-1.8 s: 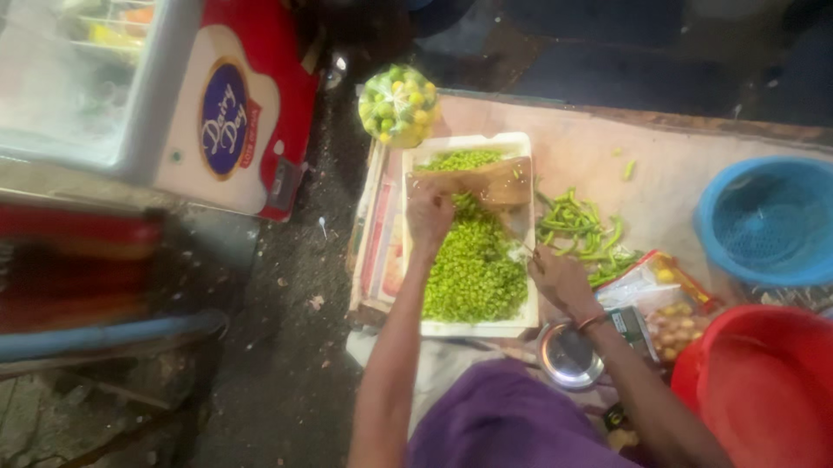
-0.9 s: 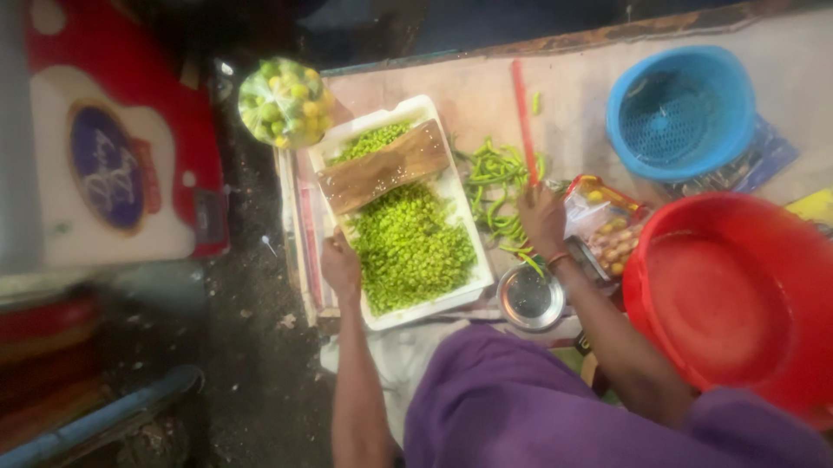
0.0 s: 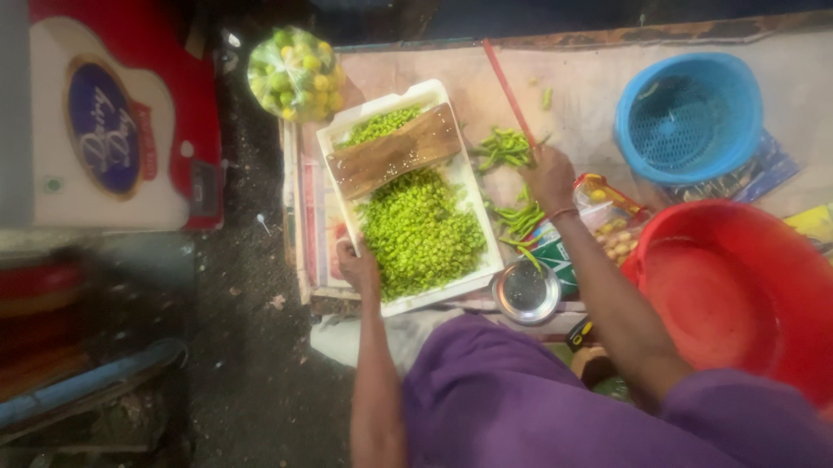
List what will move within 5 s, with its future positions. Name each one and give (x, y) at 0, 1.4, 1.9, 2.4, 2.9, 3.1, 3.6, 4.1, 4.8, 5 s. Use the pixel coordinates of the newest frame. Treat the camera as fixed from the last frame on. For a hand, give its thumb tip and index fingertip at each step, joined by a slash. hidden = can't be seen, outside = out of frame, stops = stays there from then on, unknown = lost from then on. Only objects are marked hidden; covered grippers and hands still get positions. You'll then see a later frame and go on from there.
long red-bladed knife: (513, 104) (525, 101) (485, 102) (437, 88) (406, 140) (397, 139) (399, 144) (401, 147) (395, 149) (385, 142)
small bunch of green chillies: hidden (494, 171) (448, 176) (423, 163) (366, 141) stops
left hand: (359, 236)/(355, 246) (496, 170)/(499, 165) (455, 174)/(458, 172) (426, 172)/(425, 170) (382, 151)/(382, 146) (381, 153)/(381, 144) (377, 159)/(386, 154) stops
right hand: (517, 169)/(532, 161) (497, 186)/(506, 170) (461, 178)/(462, 177) (434, 165)/(433, 159) (435, 189)/(439, 176) (431, 182)/(436, 176) (425, 175)/(427, 155) (427, 178)/(432, 162) (429, 193)/(432, 165) (415, 177)/(415, 152)

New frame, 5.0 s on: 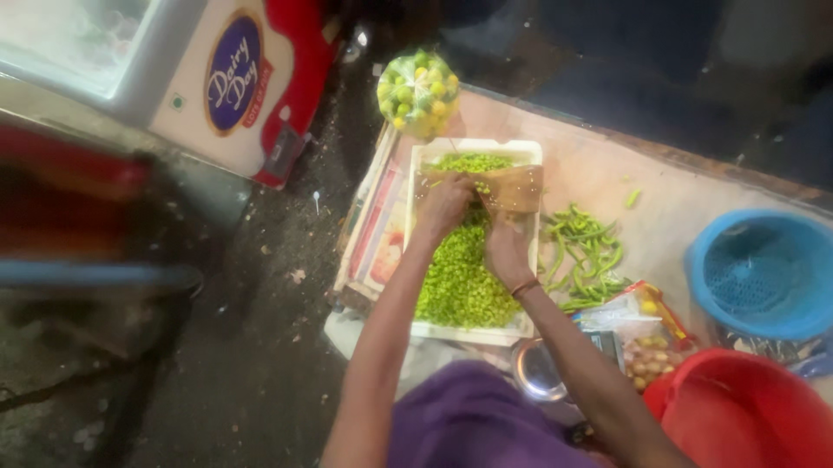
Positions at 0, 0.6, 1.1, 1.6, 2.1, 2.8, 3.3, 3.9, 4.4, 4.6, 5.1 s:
long red-bladed knife: (476, 189) (472, 191) (470, 194) (469, 193) (471, 195) (466, 197) (467, 198) (468, 199) (464, 196) stops
left hand: (464, 198)/(475, 198) (456, 205)/(469, 204) (457, 204)/(468, 203) (455, 208)/(468, 209) (455, 204)/(466, 204) (456, 200)/(459, 199) (457, 202)/(462, 203) (456, 201)/(464, 197) (452, 204)/(457, 202) (459, 206)/(462, 199) (452, 196)/(460, 184)
right hand: (490, 230)/(500, 209) (488, 230)/(499, 212) (487, 230)/(494, 217) (488, 234)/(495, 214) (487, 236)/(498, 228) (487, 235)/(490, 237) (485, 245)/(496, 226) (484, 245)/(496, 235) (484, 248)/(494, 234) (482, 245)/(493, 224) (477, 241)/(488, 228)

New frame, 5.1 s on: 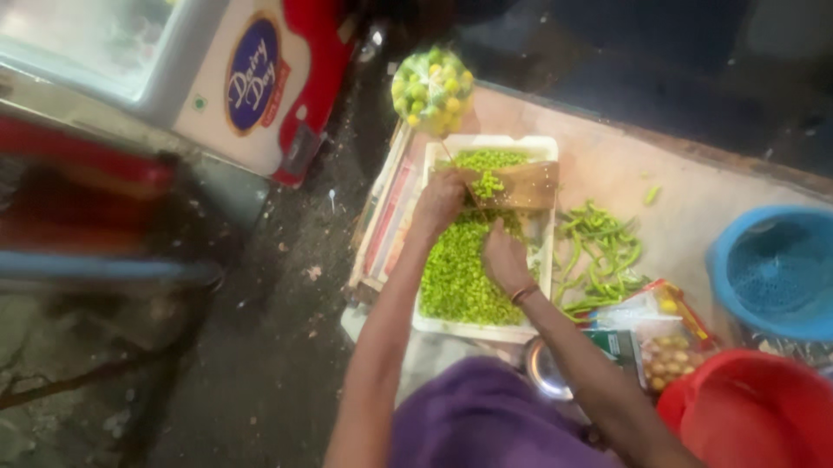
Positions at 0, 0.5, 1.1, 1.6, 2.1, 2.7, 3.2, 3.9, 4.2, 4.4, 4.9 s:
long red-bladed knife: (470, 191) (467, 193) (468, 195) (509, 184) (518, 235) (585, 221) (618, 213) (590, 194) (610, 196) (600, 205) (588, 189)
small bunch of green chillies: hidden hidden hidden hidden hidden hidden (530, 266) (523, 261) (521, 249) (540, 259) (507, 243)
left hand: (462, 192)/(470, 180) (454, 195)/(460, 195) (459, 201)/(464, 197) (461, 200)/(469, 178) (463, 215)/(478, 210) (482, 234)/(492, 231) (523, 262)/(534, 257) (535, 265)/(537, 263) (532, 254)/(528, 268) (541, 254)/(545, 262) (509, 241)/(511, 252)
right hand: (488, 237)/(499, 224) (488, 241)/(499, 219) (488, 245)/(498, 239) (522, 235)/(532, 226) (544, 275)/(552, 270) (567, 281)/(586, 277) (585, 272)/(595, 272) (564, 252)/(582, 254) (573, 250)/(583, 251) (561, 266)/(566, 265) (549, 237)/(552, 241)

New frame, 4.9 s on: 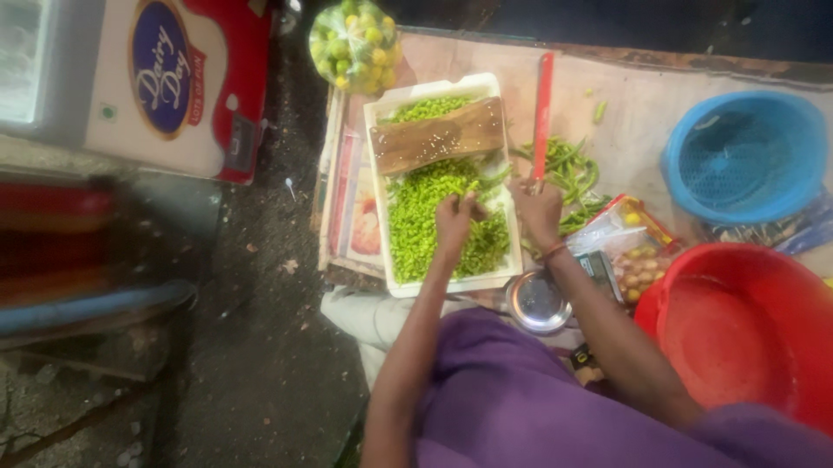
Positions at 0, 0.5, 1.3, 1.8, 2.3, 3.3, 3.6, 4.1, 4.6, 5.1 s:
long red-bladed knife: (541, 125) (544, 128) (496, 147) (502, 162) (478, 154) (458, 140) (453, 145) (450, 144) (447, 144) (439, 137)
small bunch of green chillies: (472, 196) (477, 216) (447, 174) (431, 127) (435, 137) (437, 137) (434, 135) (437, 134) (438, 134) (430, 130)
left hand: (473, 194)/(478, 205) (470, 197)/(479, 204) (448, 175)/(459, 184) (424, 140)/(425, 124) (432, 148)/(434, 142) (432, 142)/(437, 139) (434, 145)/(440, 143) (434, 152)/(440, 149) (430, 151)/(437, 149) (424, 144)/(432, 142)
right hand: (512, 182)/(516, 185) (514, 175)/(518, 180) (474, 218)/(477, 214) (484, 226)/(486, 222) (481, 214)/(488, 201) (483, 194)/(488, 183) (474, 192)/(485, 189) (471, 182)/(483, 174) (465, 178)/(472, 164) (462, 186)/(471, 177)

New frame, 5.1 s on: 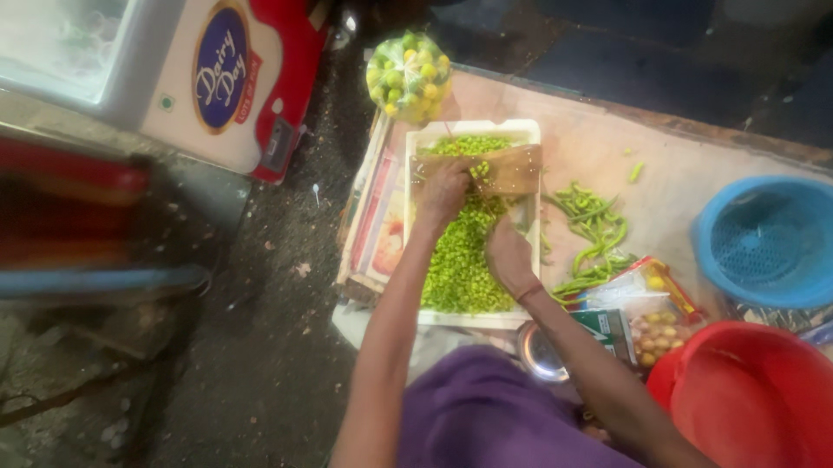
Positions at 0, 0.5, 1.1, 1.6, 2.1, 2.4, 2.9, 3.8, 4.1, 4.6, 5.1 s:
long red-bladed knife: (475, 178) (471, 177) (468, 179) (460, 179) (458, 175) (467, 172) (467, 182) (463, 181) (465, 186) (461, 172) (462, 184)
left hand: (460, 183)/(468, 182) (453, 187)/(465, 186) (459, 180)/(471, 173) (451, 182)/(458, 183) stops
right hand: (491, 229)/(501, 221) (494, 233)/(502, 223) (485, 229)/(497, 218) (485, 221)/(494, 219) (475, 213)/(483, 204) (485, 217)/(496, 208) (485, 230)/(495, 214) (478, 220)/(489, 210) (483, 228)/(497, 219) (476, 210)/(488, 199) (478, 230)/(488, 225)

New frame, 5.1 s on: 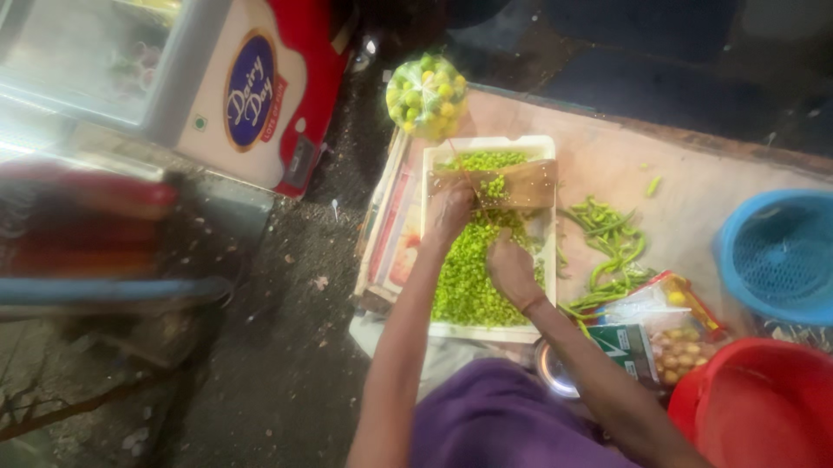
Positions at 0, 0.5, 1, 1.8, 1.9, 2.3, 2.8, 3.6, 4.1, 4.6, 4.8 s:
right hand: (494, 244)/(503, 239) (494, 246)/(506, 242) (495, 232)/(507, 224) (491, 224)/(501, 216) (496, 230)/(507, 219) (491, 246)/(502, 239) (492, 232)/(501, 230) (489, 238)/(501, 227) (491, 233)/(501, 219) (494, 243)/(504, 241) (487, 245)/(497, 243)

